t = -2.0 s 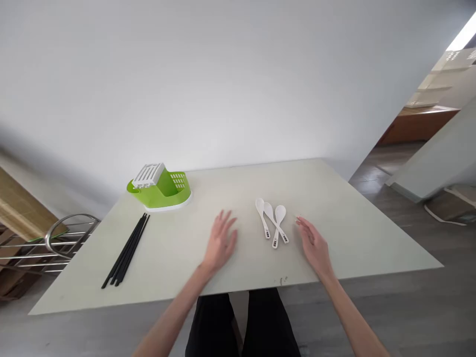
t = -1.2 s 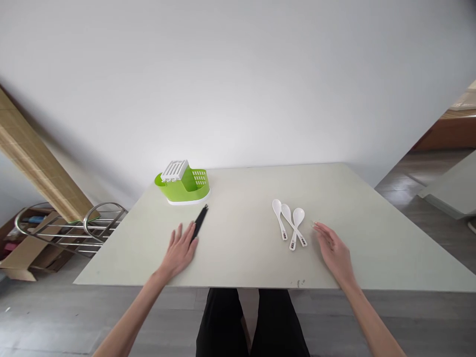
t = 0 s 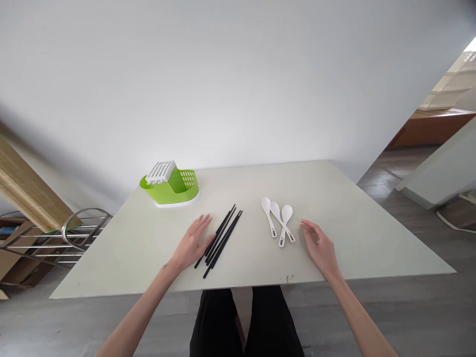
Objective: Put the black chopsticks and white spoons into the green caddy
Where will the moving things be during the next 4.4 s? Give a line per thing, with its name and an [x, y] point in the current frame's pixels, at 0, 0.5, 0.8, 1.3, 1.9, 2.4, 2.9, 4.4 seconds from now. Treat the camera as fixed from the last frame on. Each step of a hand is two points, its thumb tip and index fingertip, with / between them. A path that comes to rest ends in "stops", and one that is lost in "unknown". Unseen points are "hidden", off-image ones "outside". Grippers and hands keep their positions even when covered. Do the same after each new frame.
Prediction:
green utensil caddy: [170, 187] [173, 186] [190, 184] [237, 179] [250, 180] stops
left hand: [213, 235]/[213, 216] [161, 179]/[157, 171] [187, 178]/[183, 169] [240, 174]/[237, 163] [252, 175]/[253, 165] [246, 178]/[248, 164] [185, 235]/[185, 221] [183, 241]/[185, 223]

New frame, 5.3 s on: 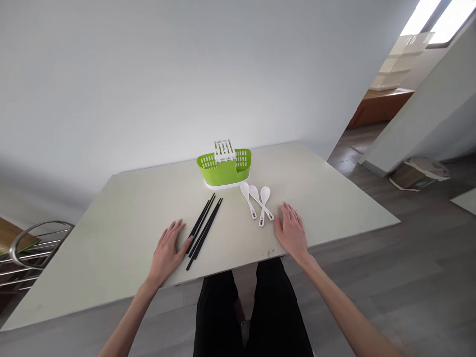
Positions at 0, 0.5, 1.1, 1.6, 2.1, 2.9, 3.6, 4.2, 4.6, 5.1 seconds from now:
pair of black chopsticks: [199, 224] [191, 223] [194, 216] [172, 217] [142, 204] [153, 211] [155, 213] [151, 214] stops
left hand: [190, 239]/[186, 224] [188, 238]/[187, 224] [185, 224]/[184, 227] [169, 221]/[169, 226] [159, 215]/[155, 214] [167, 221]/[167, 219] [163, 218]/[161, 218] [156, 214]/[155, 213] [154, 215]/[153, 216] [154, 216]/[151, 219]

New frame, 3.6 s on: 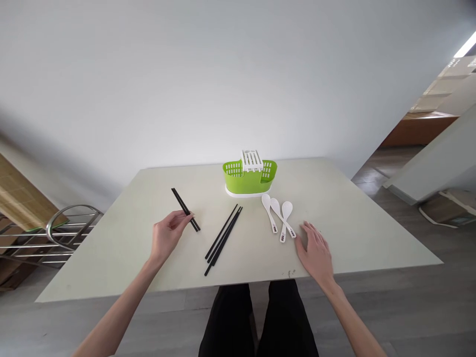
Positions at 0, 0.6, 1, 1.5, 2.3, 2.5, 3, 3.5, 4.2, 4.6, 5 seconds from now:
pair of black chopsticks: [186, 210] [184, 211] [182, 212] [183, 212] [229, 144] [234, 150] [236, 155] stops
left hand: [192, 216]/[189, 215] [188, 212]/[186, 211] [186, 213]/[183, 213] [186, 213]/[182, 215] [229, 142]/[225, 144] [236, 150]/[230, 151] [237, 154]/[233, 155] [227, 167]/[223, 161] [221, 168]/[217, 166] [214, 218]/[212, 211] [210, 240]/[209, 226]

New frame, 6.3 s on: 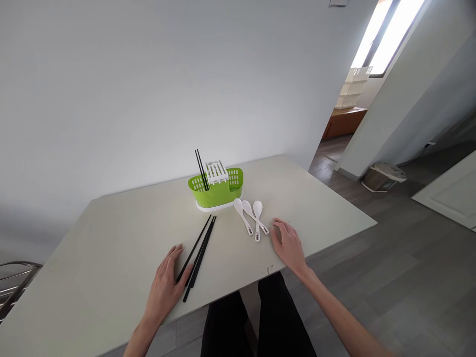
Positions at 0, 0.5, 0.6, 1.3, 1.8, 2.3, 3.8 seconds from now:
pair of black chopsticks: [195, 249] [197, 244] [197, 245] [185, 252] [189, 249] [167, 230] [203, 256]
left hand: [190, 267]/[185, 250] [184, 265]/[181, 250] [183, 264]/[181, 249] [173, 268]/[171, 262] [180, 256]/[185, 254] [166, 243]/[167, 240] [211, 257]/[214, 251]
right hand: [273, 230]/[271, 227] [272, 231]/[270, 226] [273, 230]/[270, 226] [273, 231]/[270, 226] [273, 233]/[271, 228] [273, 235]/[271, 229] [238, 275]/[226, 279]

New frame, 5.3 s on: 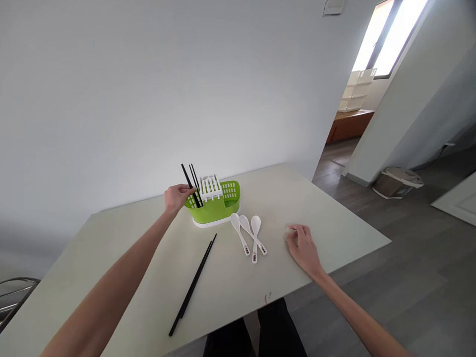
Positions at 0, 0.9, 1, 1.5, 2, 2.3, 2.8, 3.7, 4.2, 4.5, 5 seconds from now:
pair of black chopsticks: [193, 284] [193, 284] [193, 284] [193, 284] [193, 284] [193, 284] [193, 284] [160, 280] [147, 275] [163, 281] [174, 269]
left hand: [198, 190]/[191, 190] [198, 193]/[193, 192] [198, 193]/[193, 193] [197, 191]/[191, 192] [199, 191]/[190, 195] [175, 192]/[174, 197] [191, 262]/[191, 264] [162, 289]/[167, 287] [160, 256]/[160, 252] [171, 261]/[171, 262] [186, 258]/[183, 260]
right hand: [289, 234]/[289, 230] [290, 237]/[288, 231] [290, 237]/[288, 232] [290, 237]/[288, 233] [291, 238]/[288, 233] [291, 238]/[288, 233] [291, 239]/[289, 235] [295, 255]/[292, 247] [255, 274]/[251, 261] [228, 267]/[217, 271] [221, 251]/[207, 259]

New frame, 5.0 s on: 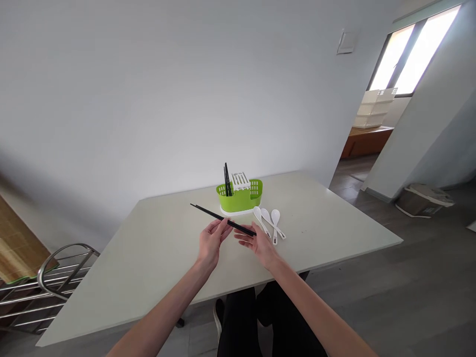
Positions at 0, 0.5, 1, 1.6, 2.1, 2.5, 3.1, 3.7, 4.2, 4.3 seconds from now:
pair of black chopsticks: [224, 220] [227, 221] [217, 224] [220, 223] [228, 216] [222, 211] [220, 213] [218, 216] [218, 212] [212, 204]
left hand: [227, 220]/[224, 222] [231, 222]/[228, 224] [221, 224]/[219, 229] [216, 219]/[217, 222] [223, 212]/[223, 216] [213, 208]/[213, 209] [212, 210]/[214, 212] [211, 215]/[213, 216] [211, 209]/[211, 211] [205, 201]/[205, 203]
right hand: [250, 222]/[240, 227] [247, 223]/[242, 233] [237, 227]/[234, 241] [244, 228]/[243, 242] [254, 222]/[256, 234] [256, 215]/[250, 224] [249, 216]/[248, 223] [247, 219]/[247, 226] [248, 220]/[247, 223] [255, 220]/[255, 218]

